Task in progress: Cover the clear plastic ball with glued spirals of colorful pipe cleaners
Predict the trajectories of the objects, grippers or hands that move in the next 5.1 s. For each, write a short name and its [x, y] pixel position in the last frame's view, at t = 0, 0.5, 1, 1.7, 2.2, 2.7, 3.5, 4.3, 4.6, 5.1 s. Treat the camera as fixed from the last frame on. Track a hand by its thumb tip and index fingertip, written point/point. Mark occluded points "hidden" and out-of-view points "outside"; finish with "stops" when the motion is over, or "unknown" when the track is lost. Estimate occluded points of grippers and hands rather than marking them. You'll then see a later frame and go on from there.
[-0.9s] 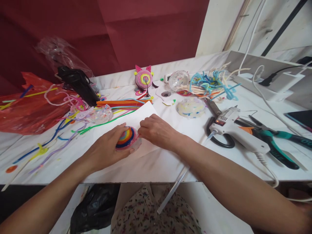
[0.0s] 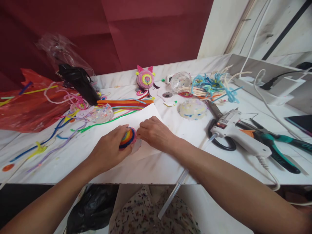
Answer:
clear plastic ball with rainbow pipe cleaner spiral: [129, 138] [128, 139] [128, 140] [126, 142] [126, 142] [126, 142] [125, 142] [126, 143] [128, 143] [128, 146]
white paper sheet with a hole: [128, 155] [128, 154] [130, 155] [130, 157] [131, 158] [132, 158] [132, 158] [135, 159] [136, 160] [137, 163]
left hand: [132, 142]/[131, 128] [131, 143]/[132, 130] [132, 143]/[132, 130] [127, 147]/[131, 132] [126, 147]/[133, 132] [126, 147]/[130, 131] [126, 151]/[127, 133] [127, 152]/[128, 133] [126, 152]/[130, 133] [129, 157]/[133, 136]
right hand: [137, 133]/[139, 136] [141, 132]/[137, 136] [137, 131]/[137, 133] [136, 134]/[136, 136] [138, 134]/[136, 135] [140, 134]/[136, 136] [140, 135]/[136, 136] [140, 144]/[140, 146] [141, 143]/[142, 145] [142, 145]/[144, 145]

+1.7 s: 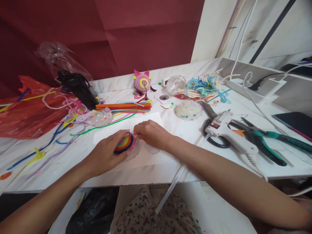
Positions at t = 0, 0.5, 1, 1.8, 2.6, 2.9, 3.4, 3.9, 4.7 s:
white paper sheet with a hole: [131, 159] [131, 159] [132, 159] [133, 160] [136, 161] [136, 161] [137, 165] [135, 161] hidden
left hand: [127, 149]/[131, 134] [126, 149]/[132, 134] [126, 149]/[130, 133] [126, 152]/[126, 136] [127, 154]/[127, 136] [126, 154]/[130, 135] [129, 159]/[132, 138] [124, 152]/[128, 129] unknown
right hand: [136, 136]/[136, 138] [138, 136]/[135, 137] [139, 136]/[136, 138] [140, 137]/[136, 138] [140, 145]/[140, 148] [140, 144]/[142, 146] [141, 147]/[144, 146] [138, 141]/[142, 141] [143, 139]/[145, 140]

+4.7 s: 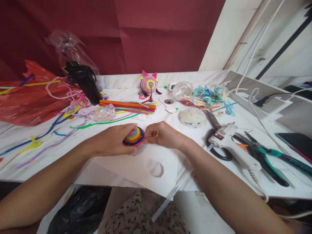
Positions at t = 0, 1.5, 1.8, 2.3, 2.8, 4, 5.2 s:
right hand: [145, 141]/[147, 142] [145, 141]/[147, 137] [147, 139]/[147, 136] [149, 136]/[149, 133] [148, 137]/[149, 134] [152, 143]/[148, 146] [182, 133]/[181, 138]

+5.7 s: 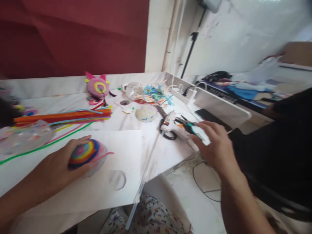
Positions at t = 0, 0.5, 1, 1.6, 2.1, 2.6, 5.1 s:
white hot glue gun: [173, 125] [173, 125] [173, 125] [173, 125] [173, 125] [173, 125] [194, 115]
right hand: [191, 132]/[191, 126] [173, 139]/[167, 138] [113, 147]/[109, 151] [111, 145]/[109, 152] [111, 144]/[109, 151] [108, 142]/[112, 151] [193, 132]/[188, 125]

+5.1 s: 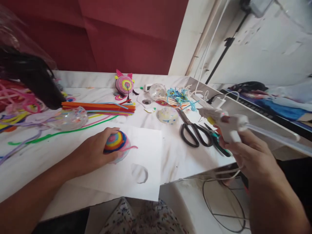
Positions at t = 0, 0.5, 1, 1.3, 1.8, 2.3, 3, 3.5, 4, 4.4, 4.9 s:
white hot glue gun: [227, 124] [165, 147] [156, 150] [155, 149] [154, 151] [154, 151] [155, 150] [155, 146] [160, 141] [156, 142] [155, 140]
right hand: [221, 142]/[217, 133] [170, 164]/[165, 156] [160, 162]/[161, 172] [158, 162]/[154, 165] [156, 165]/[164, 179] [157, 165]/[164, 179] [157, 164]/[164, 178] [158, 159]/[165, 173] [161, 154]/[164, 167] [158, 153]/[160, 164] [156, 152]/[160, 164]

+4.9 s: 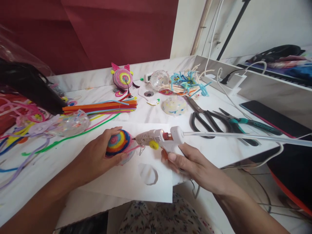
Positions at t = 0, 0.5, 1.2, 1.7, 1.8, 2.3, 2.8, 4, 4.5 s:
white hot glue gun: [161, 138] [163, 138] [167, 135] [188, 132] [192, 129] [229, 123] [209, 116] [212, 121] [212, 121]
right hand: [163, 152]/[169, 163] [164, 150]/[172, 163] [167, 148]/[175, 165] [192, 145]/[185, 158] [197, 143]/[186, 151] [222, 132]/[219, 123] [210, 126]/[208, 118] [142, 146]/[138, 150] [139, 140]/[135, 144]

